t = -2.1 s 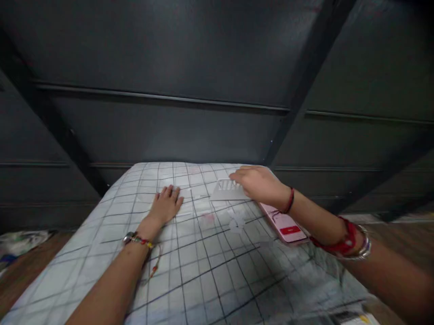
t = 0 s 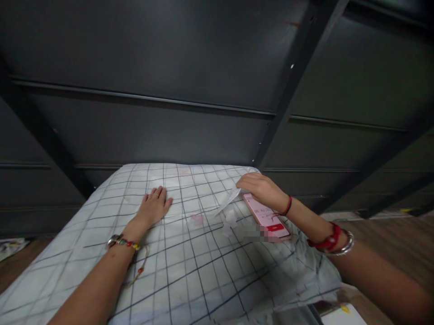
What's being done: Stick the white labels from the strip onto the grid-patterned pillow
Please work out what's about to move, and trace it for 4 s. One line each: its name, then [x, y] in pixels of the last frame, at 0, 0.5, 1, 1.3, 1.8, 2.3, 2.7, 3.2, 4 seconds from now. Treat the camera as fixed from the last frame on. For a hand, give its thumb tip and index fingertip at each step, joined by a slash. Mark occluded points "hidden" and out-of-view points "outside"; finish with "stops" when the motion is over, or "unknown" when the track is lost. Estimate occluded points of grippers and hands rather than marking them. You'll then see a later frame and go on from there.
white slotted plastic scraper: [229, 201] [236, 217] [251, 202] [253, 211] [269, 231] [273, 244] [271, 250] [268, 244] [273, 246]
small pile of white paper scraps: [229, 221] [229, 221] [229, 221] [229, 221] [251, 241] [254, 240] [254, 245] [254, 251] [264, 254]
left hand: [170, 199]/[165, 190] [170, 198]/[165, 190] [173, 199]/[169, 197] [174, 201]/[169, 202] [214, 251]/[219, 234] [210, 260]/[217, 245] [202, 259]/[211, 246] [197, 258]/[205, 246] [200, 254]/[206, 244]
right hand: [244, 186]/[236, 191] [254, 203]/[247, 210] [265, 199]/[254, 194] [267, 210]/[256, 207] [290, 225]/[275, 223] [294, 238]/[277, 234] [295, 246]/[275, 242] [290, 246]/[274, 245] [295, 242]/[278, 241]

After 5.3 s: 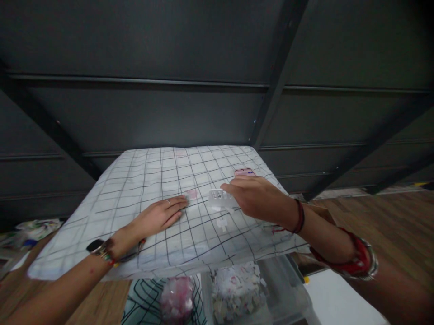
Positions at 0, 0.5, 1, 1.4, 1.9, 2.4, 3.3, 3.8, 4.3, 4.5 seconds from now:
white slotted plastic scraper: [223, 199] [218, 194] [207, 183] [209, 180] [215, 190] [228, 186] hidden hidden hidden hidden
left hand: [182, 213]/[189, 206] [175, 210]/[181, 198] [171, 218]/[175, 194] [171, 219]/[174, 194] [172, 217]/[174, 195] [176, 217]/[179, 192] [197, 221]/[204, 201] [184, 220]/[192, 199] stops
right hand: [239, 193]/[231, 198] [231, 187]/[226, 193] [210, 178]/[212, 181] [215, 173]/[212, 174] [230, 176]/[221, 182] [245, 176]/[235, 183] [277, 215]/[261, 224] [278, 204]/[258, 213] [281, 204]/[263, 213] [274, 209]/[255, 217]

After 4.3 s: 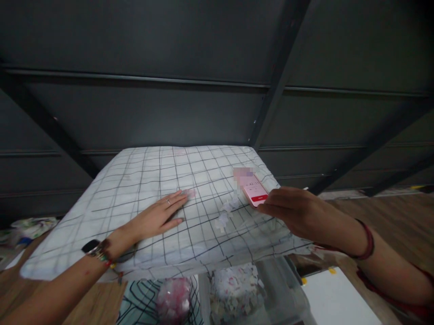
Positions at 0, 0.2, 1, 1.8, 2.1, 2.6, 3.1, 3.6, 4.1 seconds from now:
white slotted plastic scraper: hidden hidden hidden [218, 209] [218, 209] [217, 195] [215, 185] [221, 210] [226, 219]
small pile of white paper scraps: [226, 214] [226, 214] [226, 214] [226, 214] [226, 214] [226, 214] [226, 214] [223, 220] [235, 236]
left hand: [181, 220]/[191, 199] [181, 220]/[190, 199] [181, 220]/[189, 200] [182, 221]/[191, 198] [177, 225]/[180, 194] [177, 226]/[179, 194] [177, 227]/[177, 192] [195, 242]/[200, 196] [196, 246]/[200, 201]
right hand: [280, 205]/[261, 214] [273, 210]/[254, 217] [254, 216]/[244, 218] [227, 198]/[226, 203] [232, 191]/[225, 199] [230, 181]/[220, 188] [235, 175]/[224, 179] [235, 200]/[230, 205] [237, 207]/[235, 211]

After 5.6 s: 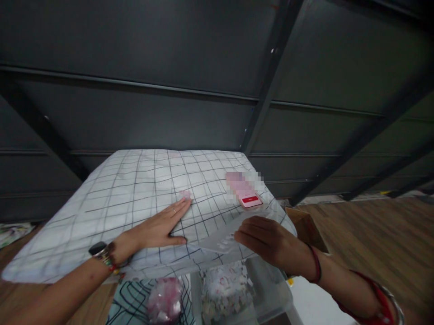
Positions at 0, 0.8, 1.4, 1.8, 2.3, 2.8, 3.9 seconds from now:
white slotted plastic scraper: [222, 238] [241, 245] [219, 198] [182, 181] [177, 188] [142, 238] [226, 186]
left hand: [186, 242]/[192, 202] [186, 242]/[192, 204] [176, 220]/[177, 189] [146, 209]/[145, 190] [139, 211]/[138, 195] [131, 213]/[133, 198] [142, 227]/[148, 203]
right hand: [243, 241]/[238, 243] [260, 233]/[248, 234] [241, 193]/[226, 194] [191, 176]/[187, 178] [189, 186]/[181, 187] [152, 235]/[151, 241] [229, 169]/[225, 167]

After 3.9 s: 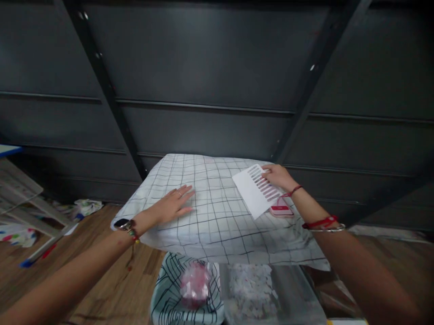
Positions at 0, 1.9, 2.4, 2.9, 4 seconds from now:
white slotted plastic scraper: [257, 190] [251, 172] [251, 172] hidden hidden
clear plastic bin of white scraps: [269, 293] [271, 298] [302, 275] [361, 230] [269, 149]
patterned cloth-lined bin of pink scraps: [189, 288] [188, 290] [190, 263] [194, 221] hidden
left hand: [191, 209]/[195, 193] outside unknown
right hand: [262, 174]/[258, 172] outside unknown

